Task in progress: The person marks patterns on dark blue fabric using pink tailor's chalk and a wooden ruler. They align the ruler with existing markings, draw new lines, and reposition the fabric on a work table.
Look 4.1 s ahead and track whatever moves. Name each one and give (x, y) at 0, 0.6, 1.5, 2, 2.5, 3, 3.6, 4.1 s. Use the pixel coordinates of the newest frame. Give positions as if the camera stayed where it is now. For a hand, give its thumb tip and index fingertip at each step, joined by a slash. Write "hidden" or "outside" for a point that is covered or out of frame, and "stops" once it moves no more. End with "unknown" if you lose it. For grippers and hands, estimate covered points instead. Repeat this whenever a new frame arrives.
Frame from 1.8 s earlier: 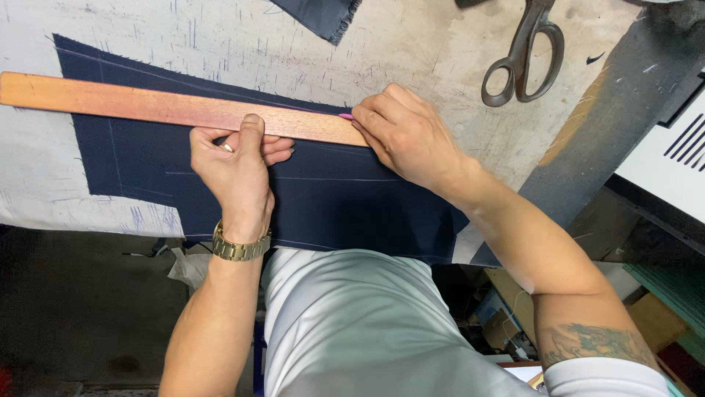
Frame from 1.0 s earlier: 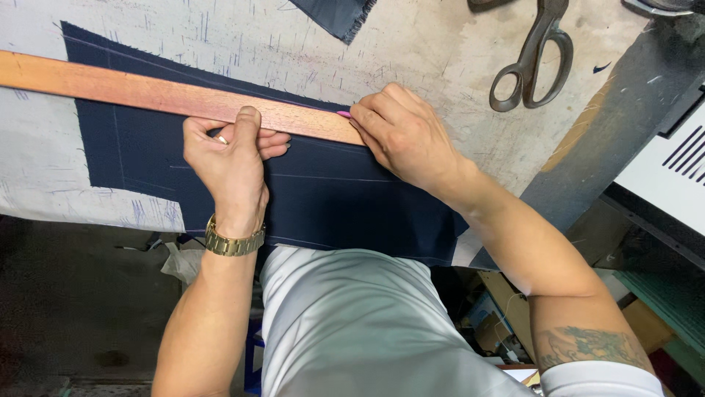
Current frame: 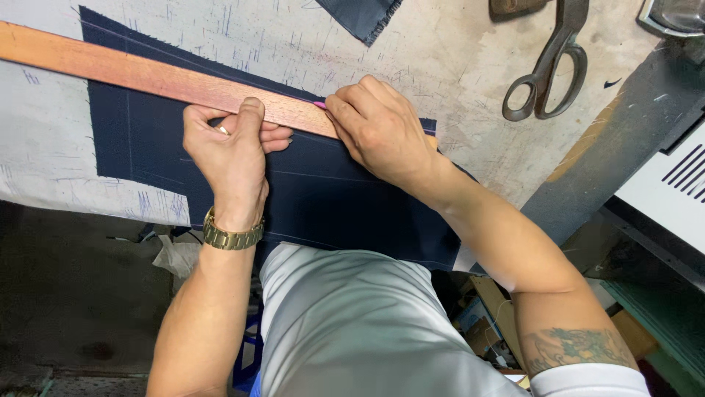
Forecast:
long wooden ruler: (204, 90) (183, 83) (166, 78) (156, 76) (145, 72) (133, 68) (118, 62) (115, 64)
pink tailor's chalk: (322, 106) (309, 103) (255, 88) (240, 85) (220, 78) (190, 70) (188, 69) (164, 62)
left hand: (252, 100)/(231, 105) (236, 94)/(218, 99) (227, 92)/(210, 96) (217, 90)/(202, 92) (208, 85)/(194, 87) (203, 83)/(175, 93) (186, 76)/(160, 88) (183, 77)/(155, 84)
right hand: (329, 111)/(325, 102) (318, 106)/(315, 101) (266, 90)/(263, 87) (251, 89)/(246, 85) (232, 83)/(232, 79) (197, 73)/(212, 71) (196, 75)/(209, 70) (169, 67)/(191, 66)

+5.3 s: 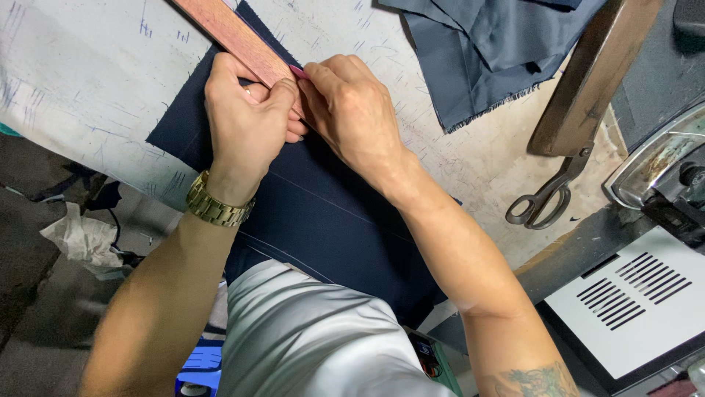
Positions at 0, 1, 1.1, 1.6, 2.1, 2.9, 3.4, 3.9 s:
long wooden ruler: (253, 53) (98, 53) (90, 29) (84, 11) stops
pink tailor's chalk: (298, 73) (524, 267) (510, 276) (505, 281) stops
dark blue chalk-marked sleeve fabric: (303, 179) (303, 179) (303, 179) (352, 200) (346, 199) (340, 195) (347, 187) (346, 180)
left hand: (291, 81)/(263, 77) (111, 115)/(107, 92) (102, 101)/(89, 78) (295, 201)/(275, 196) (294, 217)/(293, 201) (270, 186)/(269, 174) (273, 158)/(272, 151) (239, 123)/(224, 103)
right hand: (301, 82)/(311, 86) (526, 267)/(531, 264) (512, 277)/(514, 274) (466, 301)/(474, 298) (433, 302)/(446, 303) (426, 278)/(442, 279) (409, 311)/(421, 301) (428, 300)/(444, 294)

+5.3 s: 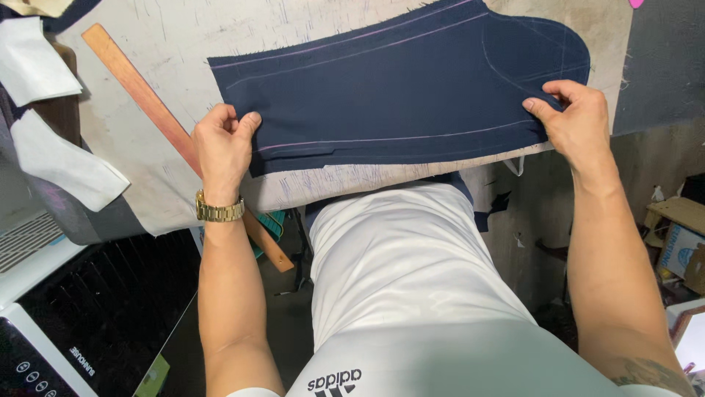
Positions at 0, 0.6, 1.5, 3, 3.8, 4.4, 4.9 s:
dark blue chalk-marked sleeve fabric: (397, 90) (373, 89) (356, 70) (404, 63) (402, 61) (401, 70) (401, 70)
left hand: (255, 116)/(238, 131) (253, 131)/(239, 147) (235, 66)/(222, 52) (212, 135)/(214, 124) (292, 159)/(301, 137) (224, 149)/(241, 130) (295, 150)/(304, 133)
right hand: (526, 101)/(542, 89) (529, 117)/(539, 103) unknown

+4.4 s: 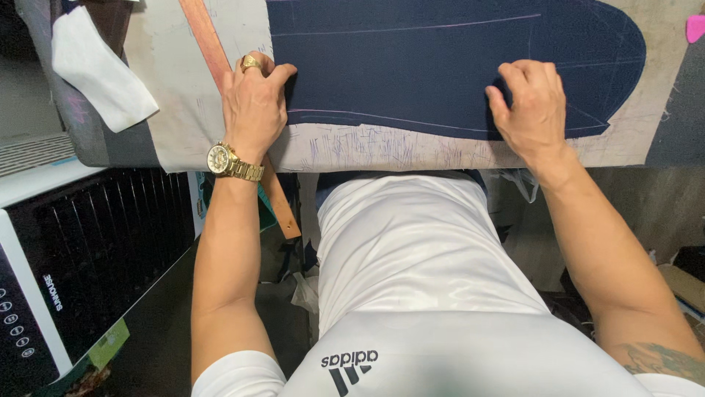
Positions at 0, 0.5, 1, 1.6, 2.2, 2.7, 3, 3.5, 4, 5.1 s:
long wooden ruler: (233, 101) (233, 101) (233, 101) (238, 128) (326, 29) (355, 75) (363, 95) (360, 99) stops
pink tailor's chalk: (695, 28) (695, 28) (695, 28) (698, 37) (480, 125) (375, 149) (374, 160) (373, 133) (368, 128) (364, 124)
left hand: (271, 88)/(293, 73) (343, 104)/(357, 88) (335, 110)/(342, 91) (256, 173)/(244, 166) (287, 96)/(288, 92) (309, 78)/(308, 72) (318, 93)/(338, 85) stops
right hand: (493, 89)/(502, 73) (480, 92)/(486, 76) (543, 60)/(553, 50) (688, 42)/outside (463, 124)/(465, 126) (362, 145)/(365, 142) (365, 158)/(373, 156) (365, 136)/(354, 147) (361, 128)/(351, 130) (353, 130)/(353, 129)

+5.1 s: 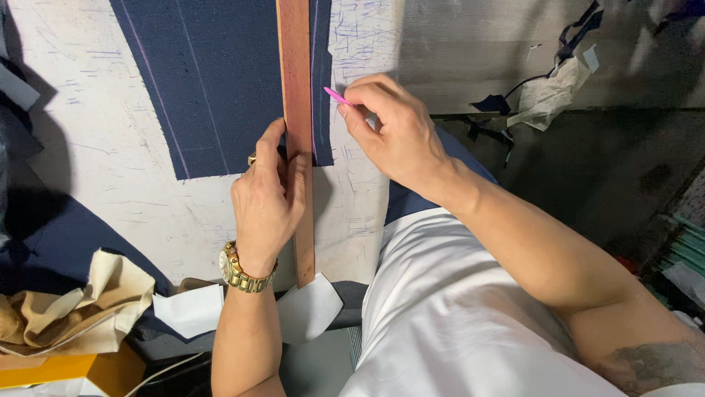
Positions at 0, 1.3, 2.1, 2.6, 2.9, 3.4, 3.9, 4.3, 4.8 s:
long wooden ruler: (297, 90) (299, 96) (299, 97) (298, 97) (294, 98) (300, 102) stops
pink tailor's chalk: (336, 96) (345, 85) (345, 85) (340, 90) (339, 90) (336, 86) (334, 84) (334, 81) (328, 77)
right hand: (345, 107)/(344, 105) (351, 85)/(354, 106) (350, 84)/(345, 95) (343, 85)/(344, 105) (343, 86)/(348, 112) (337, 81)/(340, 105) (334, 78)/(335, 101) (335, 75)/(350, 100) (325, 71)/(339, 98)

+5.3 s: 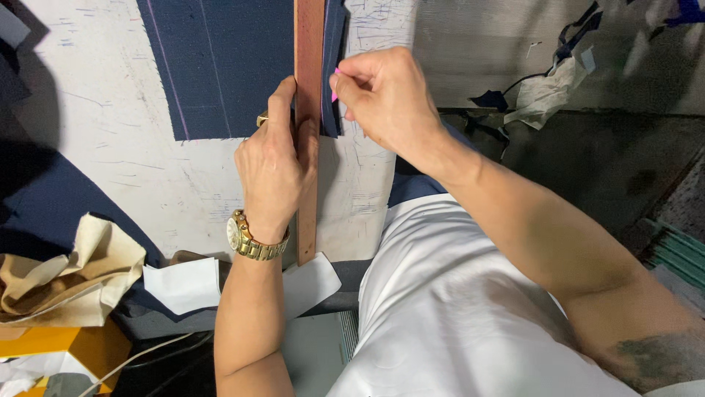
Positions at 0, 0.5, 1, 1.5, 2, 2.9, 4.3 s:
long wooden ruler: (308, 68) (307, 66) (305, 77) (304, 79) (305, 80) (152, 122) (152, 122)
pink tailor's chalk: (335, 85) (337, 115) (344, 100) (341, 97) (333, 130) (427, 130) outside
dark blue chalk-marked sleeve fabric: (240, 53) (240, 53) (240, 53) (240, 53) (240, 53) (251, 39) outside
left hand: (305, 123)/(292, 85) (306, 125)/(293, 85) (312, 144)/(296, 109) (311, 144)/(293, 108) (310, 143)/(293, 109) (318, 118)/(303, 134) (311, 115)/(304, 107)
right hand: (337, 80)/(342, 106) (343, 118)/(333, 116) (344, 96)/(351, 118) (340, 93)/(349, 115) (339, 126)/(348, 142) (440, 132)/(431, 122) outside

